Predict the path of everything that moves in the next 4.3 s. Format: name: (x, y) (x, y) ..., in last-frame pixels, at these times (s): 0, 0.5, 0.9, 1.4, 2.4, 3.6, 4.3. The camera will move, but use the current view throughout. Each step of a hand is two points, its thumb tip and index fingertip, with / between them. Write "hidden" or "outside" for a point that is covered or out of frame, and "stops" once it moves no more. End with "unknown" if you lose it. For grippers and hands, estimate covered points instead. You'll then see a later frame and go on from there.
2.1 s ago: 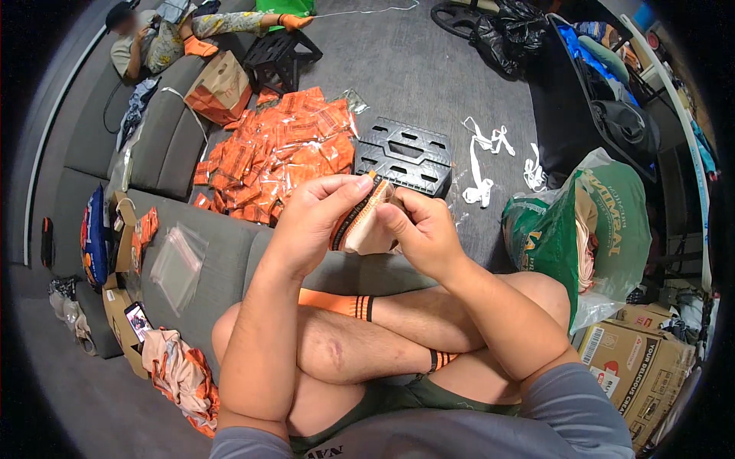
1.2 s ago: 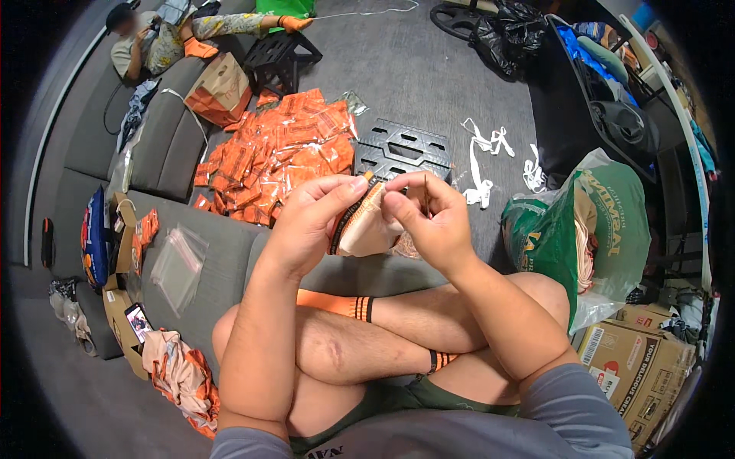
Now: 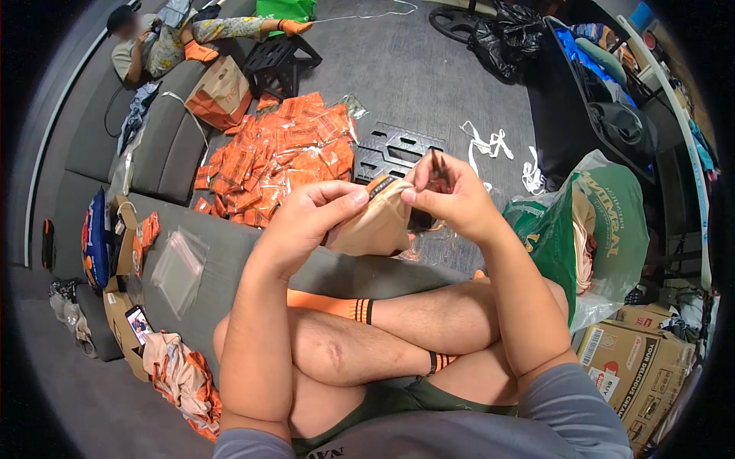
red-handled thread snips: (438, 172) (441, 191) (398, 204) (401, 195) (407, 202) (414, 205) (439, 203)
left hand: (361, 193)/(372, 200) (353, 188)/(366, 195) (353, 187)/(367, 194) (360, 195)/(369, 199) (357, 189)/(373, 199) (360, 185)/(381, 194) (370, 188)/(389, 201)
right hand: (406, 199)/(419, 189) (409, 193)/(416, 190) (388, 214)/(387, 218) (391, 210)/(392, 218) (387, 213)/(393, 218) (389, 217)/(404, 196) (408, 191)/(412, 186)

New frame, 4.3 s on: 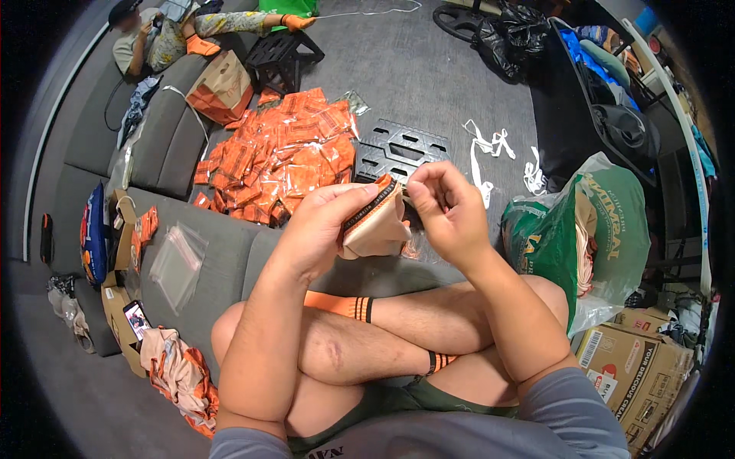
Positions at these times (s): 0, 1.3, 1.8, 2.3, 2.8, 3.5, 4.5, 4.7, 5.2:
orange and beige fabric sleeve: (374, 225) (364, 218) (369, 221) (372, 225) (357, 222) (374, 213) (378, 197) (381, 195) (396, 190)
red-handled thread snips: (441, 201) (405, 202) (404, 191) (436, 202) (505, 182) (431, 172) (438, 180) (447, 177) (480, 156)
left hand: (371, 184)/(391, 198) (356, 178)/(371, 183) (365, 183)/(378, 192) (357, 188)/(371, 198) (322, 178)/(337, 186) (353, 229)/(359, 234) (353, 168)/(357, 155) (343, 167)/(349, 148) (340, 169)/(348, 162)
right hand: (411, 188)/(415, 184) (392, 213)/(393, 197) (396, 203)/(395, 189) (402, 203)/(400, 194) (490, 179)/(490, 171) (402, 200)/(414, 189) (407, 180)/(396, 177) (414, 176)/(404, 176) (456, 143)/(435, 140)

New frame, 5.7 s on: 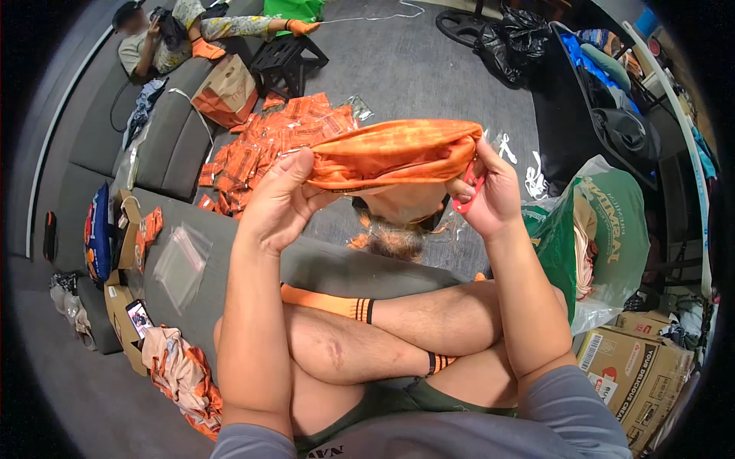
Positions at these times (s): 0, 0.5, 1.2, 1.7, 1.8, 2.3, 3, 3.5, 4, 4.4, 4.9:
orange and beige fabric sleeve: (394, 170) (380, 173) (299, 238) (295, 385) (286, 382) (319, 242) (391, 198) (354, 208) (363, 186) (364, 183) (352, 188)
red-handled thread snips: (469, 189) (464, 197) (440, 192) (431, 191) (429, 190) (420, 189) (439, 172) (401, 190) (444, 201) (456, 198) (451, 210)
left hand: (309, 151)/(330, 153) (292, 143)/(329, 135) (214, 180)/(234, 174) unknown
right hand: (484, 138)/(460, 130) (463, 147)/(438, 145) (417, 167)/(403, 176) (350, 282)/(356, 276) (353, 299)/(360, 293) (387, 176)/(389, 179) (400, 168)/(400, 158) (374, 196)/(374, 184) (445, 148)/(442, 139) (458, 146)/(454, 132) (457, 143)/(449, 133)

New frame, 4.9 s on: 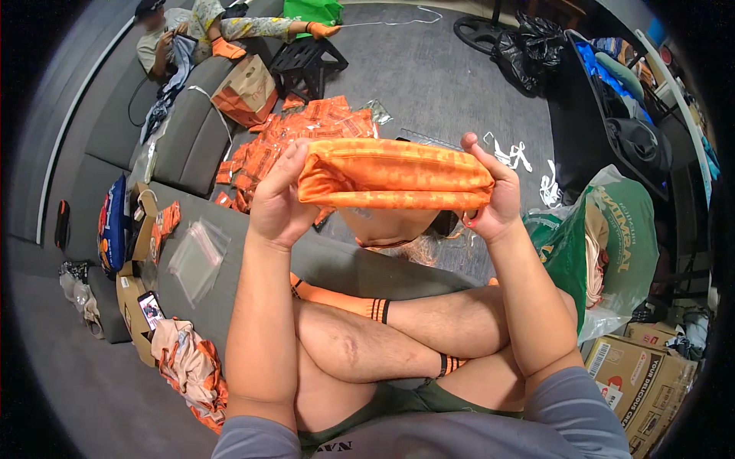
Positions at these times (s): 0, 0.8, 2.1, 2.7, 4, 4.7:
orange and beige fabric sleeve: (393, 186) (126, 346) (195, 376) stops
red-handled thread snips: (471, 213) (486, 156) hidden hidden hidden hidden
orange and beige fabric sleeve: hidden hidden (578, 244) (563, 231) (606, 431) (364, 355)
orange and beige fabric sleeve: hidden hidden hidden hidden (549, 421) (581, 284)
left hand: (295, 147)/(320, 139) (101, 216)/(108, 206) (228, 340)/(230, 328) (223, 343)/(229, 335) (457, 411)/(464, 375) (383, 356)/(390, 336)
right hand: (478, 149)/(470, 139) (470, 142)/(462, 136) (599, 245)/(601, 243) (585, 233)/(588, 233) unknown

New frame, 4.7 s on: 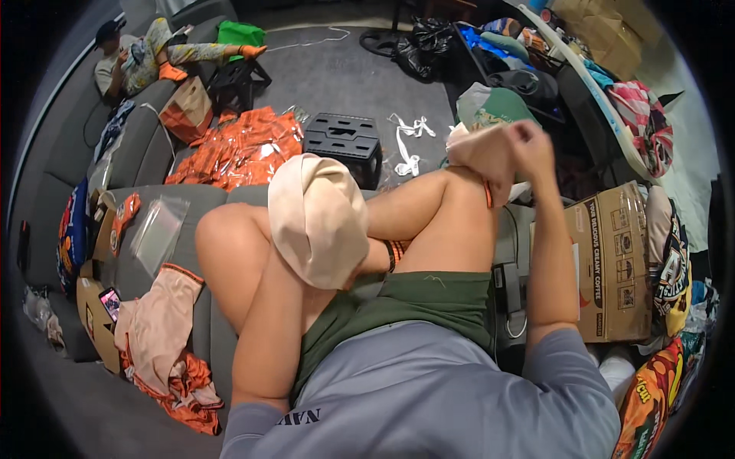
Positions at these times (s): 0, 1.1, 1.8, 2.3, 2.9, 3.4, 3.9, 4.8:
red-handled thread snips: hidden (386, 255) (388, 256) (402, 231) (442, 133) (441, 267) (437, 268) (400, 266)
orange and beige fabric sleeve: (318, 218) (286, 213) (287, 214) (286, 215) (290, 213) (286, 215) (287, 215) (248, 215)
left hand: (332, 192)/(334, 175) (291, 186)/(290, 165) (294, 188)/(286, 164) (294, 194)/(291, 168) (298, 193)/(287, 167) (304, 195)/(292, 172) (293, 194)/(290, 171) (257, 197)/(241, 173)
right hand: (509, 134)/(512, 134) (391, 263)/(398, 256) (395, 257)/(400, 252) (401, 242)/(404, 237) (433, 138)/(434, 135) (444, 279)/(441, 268) (438, 270)/(438, 261) (404, 269)/(401, 261)

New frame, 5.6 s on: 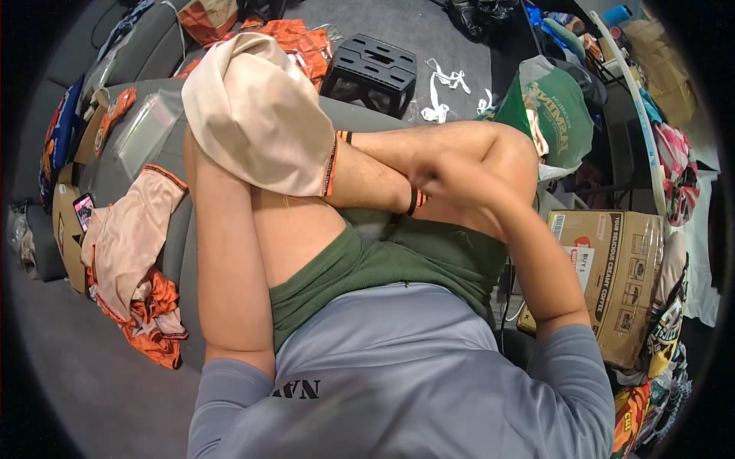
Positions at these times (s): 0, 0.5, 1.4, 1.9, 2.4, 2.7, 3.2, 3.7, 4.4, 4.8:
red-handled thread snips: (425, 178) (470, 231) (466, 211) (467, 20) (363, 49) (388, 34) (402, 44) (395, 36) stops
orange and beige fabric sleeve: (258, 117) (262, 117) (265, 120) outside (342, 21) (348, 30) (380, 38) (356, 35) (355, 36) (360, 45)
left hand: (278, 90)/(262, 62) (278, 97)/(262, 62) (283, 80)/(277, 53) outside outside outside (374, 29)/(370, 27) (364, 12)/(366, 20) (349, 1)/(352, 11) (371, 21)/(368, 31)
right hand: (427, 181)/(418, 176) (472, 240)/(467, 229) (470, 215)/(465, 207) (448, 15)/(446, 11) (348, 57)/(350, 40) (363, 33)/(357, 38) (388, 24)/(380, 33) (372, 26)/(365, 28) (391, 26)/(380, 30) (388, 25)/(377, 31)

